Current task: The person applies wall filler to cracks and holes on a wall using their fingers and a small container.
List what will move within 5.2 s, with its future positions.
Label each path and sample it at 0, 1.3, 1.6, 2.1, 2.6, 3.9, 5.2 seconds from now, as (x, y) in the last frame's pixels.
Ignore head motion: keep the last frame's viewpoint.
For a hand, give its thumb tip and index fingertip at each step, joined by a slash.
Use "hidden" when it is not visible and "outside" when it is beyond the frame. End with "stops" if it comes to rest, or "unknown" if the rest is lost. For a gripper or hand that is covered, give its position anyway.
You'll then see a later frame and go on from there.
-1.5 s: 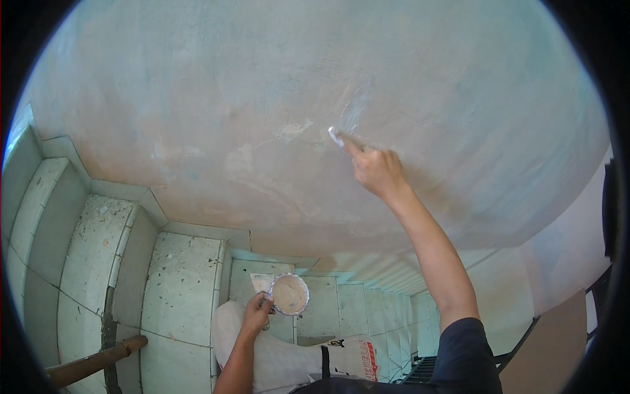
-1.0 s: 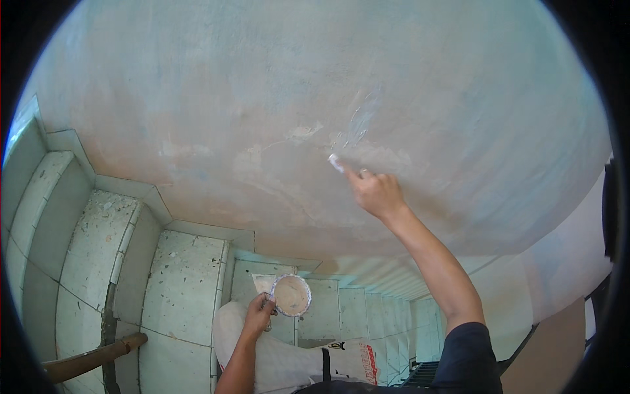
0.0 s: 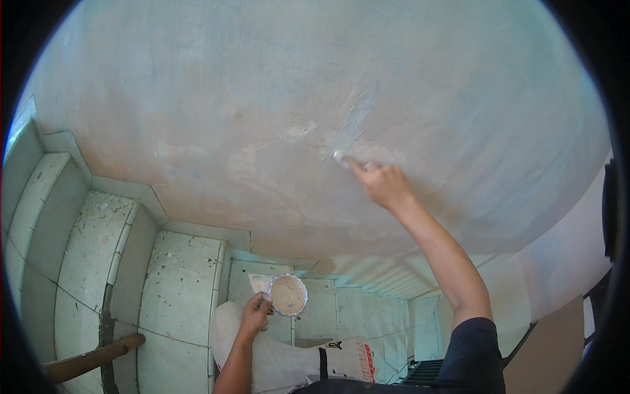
right hand: (367, 173)/(343, 156) (403, 123)/(389, 87) (390, 116)/(388, 86) (400, 104)/(400, 63) (396, 122)/(390, 85) (403, 135)/(385, 104) (382, 156)/(362, 131)

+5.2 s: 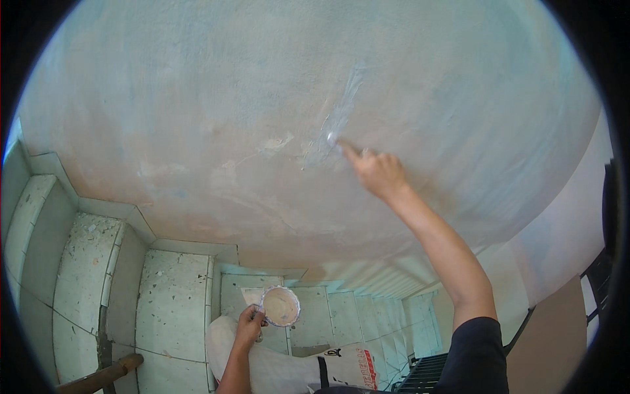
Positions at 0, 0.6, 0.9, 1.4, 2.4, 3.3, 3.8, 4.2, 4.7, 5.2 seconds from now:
small blue and white cup of wall filler: (281, 306) (281, 306) (282, 306) (284, 305) (283, 307) (284, 304) (271, 296) (273, 291) (273, 298) (277, 294)
right hand: (365, 160)/(343, 137) (357, 188)/(330, 173) (390, 106)/(375, 75) (388, 132)/(366, 105) (359, 161)/(330, 139) (331, 192)/(309, 173) (287, 300)/(277, 283) (266, 306)/(265, 303) (288, 309)/(282, 309) (291, 307)/(281, 309)

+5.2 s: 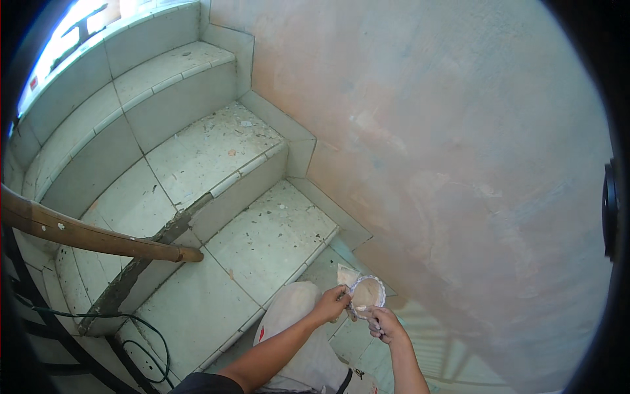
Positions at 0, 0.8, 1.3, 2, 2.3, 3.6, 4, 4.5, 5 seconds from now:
left hand: (351, 296)/(349, 299) (347, 290)/(347, 295) (348, 289)/(347, 295) (347, 288)/(348, 293) (347, 288)/(348, 292) (346, 287)/(346, 292) (349, 287)/(349, 292) (346, 285)/(348, 290) (347, 282)/(348, 288)
right hand: (371, 313)/(361, 310) (423, 197)/(430, 166) (440, 196)/(435, 160) (437, 213)/(429, 181) (431, 210)/(421, 180) (412, 182)/(418, 146) (436, 185)/(430, 150) (429, 187)/(412, 156) (421, 174)/(405, 143)

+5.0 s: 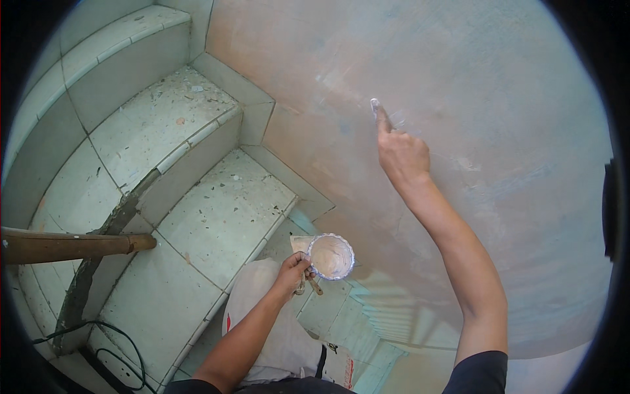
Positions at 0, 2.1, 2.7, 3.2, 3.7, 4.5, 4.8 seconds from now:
right hand: (389, 142)/(373, 109) (385, 112)/(364, 100) (421, 157)/(394, 132) (418, 186)/(387, 162) (415, 186)/(397, 156) (401, 194)/(387, 166) (399, 185)/(383, 158)

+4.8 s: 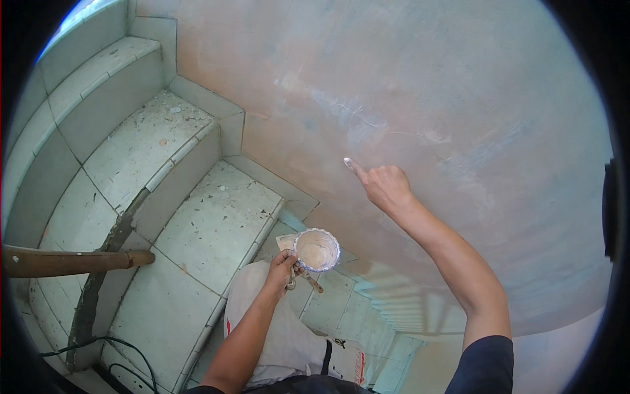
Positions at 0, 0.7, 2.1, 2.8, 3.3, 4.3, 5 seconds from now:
right hand: (379, 173)/(359, 148) (385, 181)/(362, 154) (373, 168)/(349, 141) (365, 146)/(345, 115) (353, 142)/(332, 107) (316, 120)/(297, 95) (321, 156)/(305, 131)

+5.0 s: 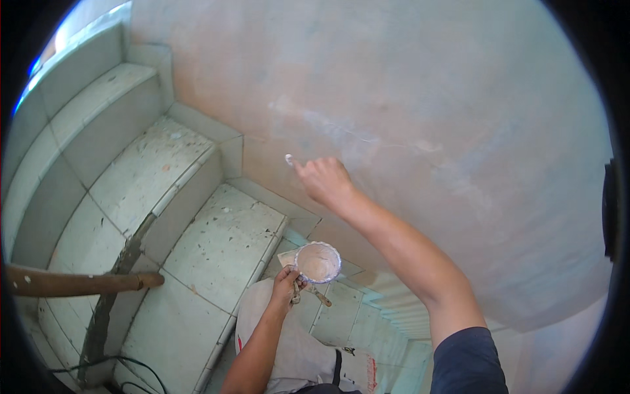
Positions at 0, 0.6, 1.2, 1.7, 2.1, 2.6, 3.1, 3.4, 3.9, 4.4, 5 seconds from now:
small blue and white cup of wall filler: (318, 263) (314, 269) (314, 266) (305, 269) (315, 276) (302, 263) (266, 167) (297, 127) (271, 82) (204, 124) (174, 123)
metal putty knife: (287, 259) (284, 262) (286, 262) (280, 275) (291, 290) (275, 281) (197, 170) (224, 127) (209, 96) (157, 151) (139, 151)
left hand: (298, 270)/(300, 272) (293, 272)/(295, 275) (294, 275)/(297, 277) (292, 284)/(290, 280) (306, 298)/(303, 297) (300, 290)/(305, 292) (245, 184)/(252, 202) (277, 138)/(285, 156) (273, 88)/(271, 106) (191, 140)/(190, 155) (162, 138)/(167, 152)
right hand: (316, 173)/(298, 150) (366, 194)/(352, 163) (358, 218)/(347, 193) (391, 298)/(389, 284) (405, 273)/(397, 260) (357, 254)/(343, 244) (373, 213)/(361, 208) (370, 117)/(347, 120) (311, 120)/(294, 147) (260, 128)/(245, 147) (225, 35)/(211, 45)

